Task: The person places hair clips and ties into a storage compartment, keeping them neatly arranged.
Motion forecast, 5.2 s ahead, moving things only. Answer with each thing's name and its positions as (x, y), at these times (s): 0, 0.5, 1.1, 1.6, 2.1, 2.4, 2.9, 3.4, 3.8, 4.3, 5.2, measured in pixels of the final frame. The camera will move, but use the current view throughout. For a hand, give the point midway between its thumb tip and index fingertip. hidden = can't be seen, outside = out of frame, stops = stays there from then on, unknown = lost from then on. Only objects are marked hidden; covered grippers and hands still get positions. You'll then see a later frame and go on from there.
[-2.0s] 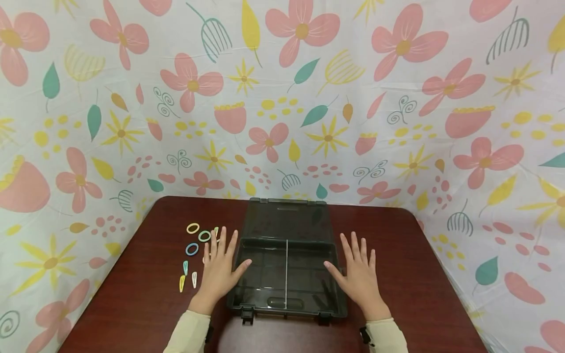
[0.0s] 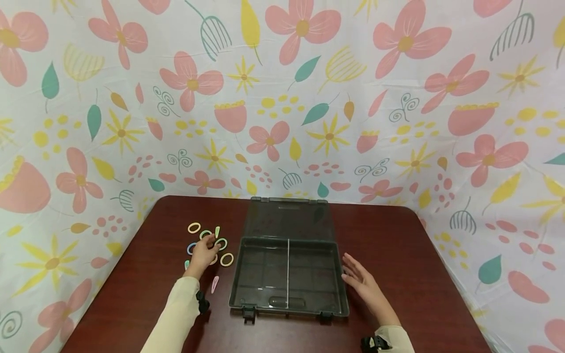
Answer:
mint green hair tie: (222, 243) (223, 245) (222, 246) (220, 244) (233, 234) (248, 232) (273, 240) (278, 246) (278, 249) stops
left hand: (226, 239) (227, 243) (227, 245) (226, 242) (238, 231) (253, 230) (278, 239) (283, 246) (283, 249) (285, 250) (278, 247)

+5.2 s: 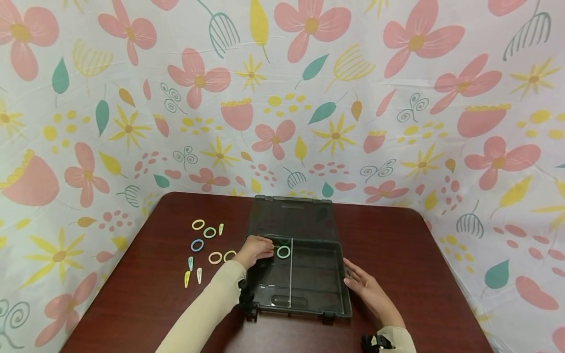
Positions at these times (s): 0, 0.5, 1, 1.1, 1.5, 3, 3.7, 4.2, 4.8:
mint green hair tie: (209, 232) (209, 232) (209, 232) (209, 232) (209, 232) (208, 235) (213, 234) (230, 225) (262, 227)
left hand: (282, 246) (272, 234) (247, 220) (239, 218) (216, 216) (214, 236) (216, 233) (234, 222) (266, 226)

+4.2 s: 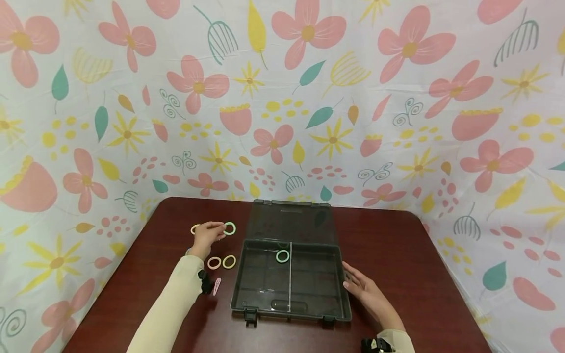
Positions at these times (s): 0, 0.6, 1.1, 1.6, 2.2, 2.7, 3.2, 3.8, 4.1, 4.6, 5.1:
mint green hair tie: (229, 228) (261, 231) (276, 243) (278, 250) stops
left hand: (233, 226) (265, 230) (281, 242) (283, 250) (284, 254) (281, 253) (275, 243) (239, 234) (229, 243) (234, 252) (237, 257)

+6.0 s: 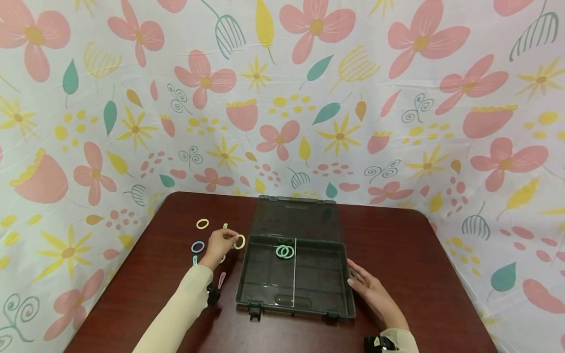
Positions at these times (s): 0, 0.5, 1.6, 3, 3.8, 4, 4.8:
pale yellow hair tie: (239, 241) (264, 239) (275, 249) stops
left hand: (248, 238) (271, 235) (282, 248) (256, 232) (222, 246) (223, 249) (230, 257)

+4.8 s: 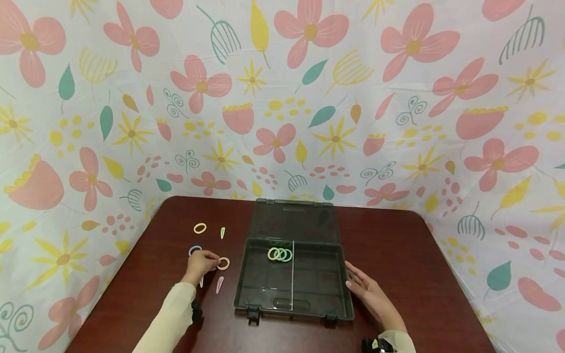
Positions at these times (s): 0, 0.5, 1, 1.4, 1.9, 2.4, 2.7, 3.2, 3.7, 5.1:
peach hair tie: (222, 263) (223, 260) (224, 250) (240, 238) (266, 240) (280, 254) (283, 260) (284, 265) stops
left hand: (228, 261) (227, 259) (230, 249) (245, 237) (271, 239) (286, 250) (289, 256) (291, 263) (292, 265) (252, 233)

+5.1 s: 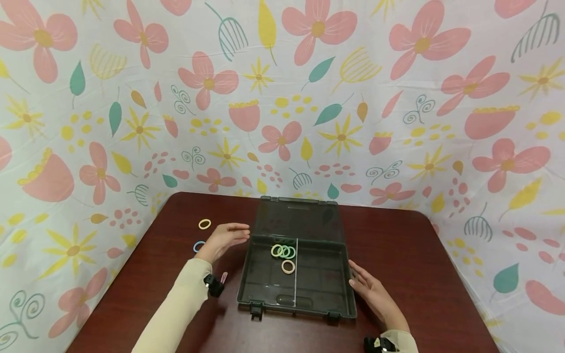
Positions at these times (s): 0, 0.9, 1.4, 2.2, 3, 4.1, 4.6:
blue hair tie: (200, 247) (200, 247) (200, 247) (206, 250) (232, 236) (282, 254) (284, 262)
left hand: (256, 230) (200, 235) (201, 242) (209, 249) (237, 233) (289, 250) (290, 259)

